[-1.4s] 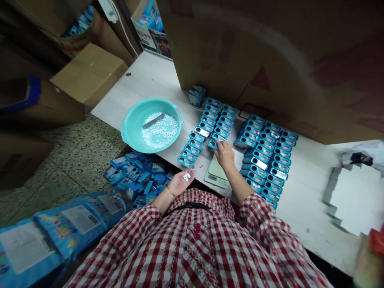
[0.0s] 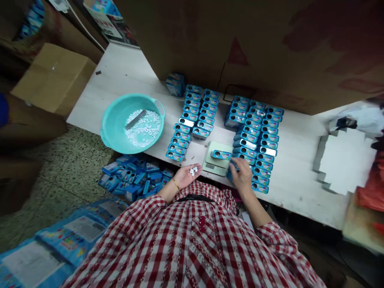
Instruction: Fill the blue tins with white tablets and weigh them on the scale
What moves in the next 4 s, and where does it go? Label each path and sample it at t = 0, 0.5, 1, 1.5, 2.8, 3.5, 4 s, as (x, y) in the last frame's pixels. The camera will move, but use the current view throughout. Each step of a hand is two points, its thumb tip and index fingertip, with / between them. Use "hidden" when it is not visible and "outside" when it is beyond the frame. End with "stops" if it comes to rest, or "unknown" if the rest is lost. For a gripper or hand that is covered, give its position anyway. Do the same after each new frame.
handful of white tablets: (193, 170) (189, 179) (192, 178) (190, 175) (197, 170) (200, 163) hidden
left hand: (194, 166)/(198, 164) (193, 172)/(194, 172) (195, 172)/(201, 173) (192, 170)/(197, 169) (199, 161)/(205, 164) (203, 158)/(207, 156) (188, 169)/(190, 160)
right hand: (229, 166)/(227, 159) (195, 180)/(191, 178) (218, 163)/(214, 160) (237, 154)/(234, 151) (200, 172)/(196, 169) (219, 155)/(215, 153) (243, 156)/(239, 153)

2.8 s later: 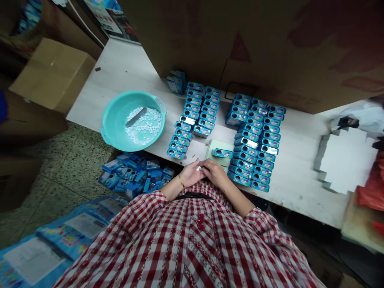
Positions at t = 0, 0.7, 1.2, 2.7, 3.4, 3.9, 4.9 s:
blue tin: (223, 153) (223, 153) (223, 153) (224, 154) (210, 147) (199, 136) (199, 136)
blue tin: (238, 116) (238, 116) (238, 116) (238, 116) (238, 116) (238, 116) (224, 131)
handful of white tablets: (199, 168) (201, 161) hidden hidden hidden hidden hidden
left hand: (200, 159)/(207, 162) (205, 156)/(209, 154) (189, 167)/(191, 158) (217, 153)/(222, 148) (151, 155)/(151, 152) (145, 128)/(144, 127) (124, 126)/(126, 128)
right hand: (202, 170)/(198, 167) (220, 154)/(217, 151) (244, 155)/(241, 151) (234, 158)/(234, 149) (210, 150)/(210, 143) (208, 140)/(207, 131) (229, 139)/(226, 138)

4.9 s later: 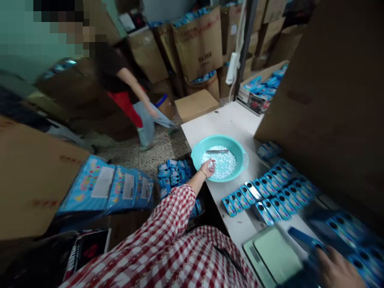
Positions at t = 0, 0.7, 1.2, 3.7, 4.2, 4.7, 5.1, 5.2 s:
blue tin: (305, 239) (275, 258) (273, 254) stops
handful of white tablets: (211, 166) (224, 217) (226, 224) hidden hidden (230, 235) stops
left hand: (212, 157)/(213, 161) (229, 211)/(230, 216) (230, 216)/(234, 221) unknown
right hand: (312, 259)/(306, 252) outside/(304, 282) (299, 285)/(296, 274) unknown

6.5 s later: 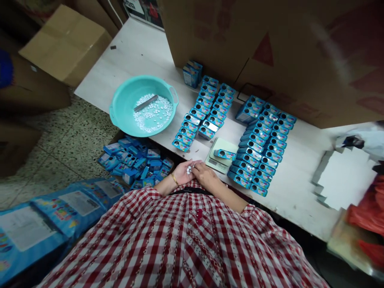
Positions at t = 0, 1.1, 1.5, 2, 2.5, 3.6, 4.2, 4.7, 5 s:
blue tin: (224, 154) (224, 154) (224, 154) (224, 154) (224, 154) (224, 154) (224, 155) (217, 152) (204, 137)
handful of white tablets: (189, 170) (188, 171) (190, 170) (194, 167) (191, 171) (187, 167) (185, 166) (184, 166) (181, 167)
left hand: (194, 160)/(203, 159) (194, 161)/(202, 161) (196, 162)/(198, 165) (199, 160)/(207, 162) (196, 161)/(204, 163) (191, 160)/(190, 163) (189, 159)/(189, 163) (187, 159)/(186, 162) (185, 159)/(184, 162)
right hand: (193, 173)/(190, 171) (194, 171)/(188, 171) (194, 172)/(190, 173) (222, 159)/(218, 156) (195, 174)/(191, 173) (236, 159)/(235, 158) (227, 159)/(226, 157) (218, 155)/(219, 147) (205, 142)/(206, 136)

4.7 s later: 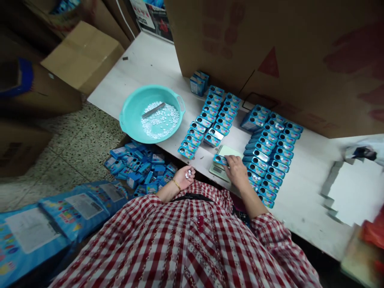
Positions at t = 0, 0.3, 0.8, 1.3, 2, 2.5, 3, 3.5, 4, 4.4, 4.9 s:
blue tin: (221, 161) (208, 146) stops
blue tin: (256, 121) (256, 121) (253, 124) (229, 159) stops
handful of white tablets: (189, 174) (186, 175) (186, 174) (201, 169) (193, 178) (207, 170) (196, 168) (208, 170) hidden hidden hidden
left hand: (192, 166)/(191, 170) (190, 166)/(189, 170) (189, 168)/(189, 170) (202, 166)/(205, 165) (196, 166)/(203, 168) (208, 164)/(214, 166) (197, 167)/(200, 163) (206, 162)/(212, 164) (202, 161)/(208, 163) (171, 138)/(172, 136) (178, 123)/(176, 113)
right hand: (223, 163)/(223, 156) (209, 150)/(211, 144) (252, 128)/(248, 127) (226, 165)/(222, 160) (195, 179)/(192, 177) (228, 161)/(224, 159) (238, 164)/(236, 160) (215, 173)/(212, 169) (234, 162)/(232, 158) (227, 159)/(225, 156) (234, 176)/(233, 169)

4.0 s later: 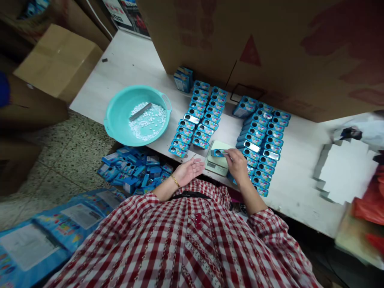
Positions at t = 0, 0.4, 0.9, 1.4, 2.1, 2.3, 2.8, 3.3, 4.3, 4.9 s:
handful of white tablets: hidden hidden hidden (152, 121) (175, 151) (183, 161) (197, 161) (184, 169) (198, 172) (200, 165)
left hand: (193, 158)/(199, 159) (158, 138)/(159, 136) (166, 122)/(163, 112) (155, 113)/(155, 114) (178, 154)/(180, 154) (184, 158)/(187, 157) (197, 156)/(200, 155) (185, 163)/(188, 162) (200, 164)/(204, 164) (201, 158)/(206, 156)
right hand: (224, 155)/(222, 151) (217, 153)/(215, 150) (225, 169)/(223, 162) (220, 175)/(218, 168) (176, 166)/(172, 160) (183, 169)/(181, 167) (215, 156)/(212, 154) (239, 157)/(235, 155) (203, 174)/(198, 168) (221, 155)/(218, 150)

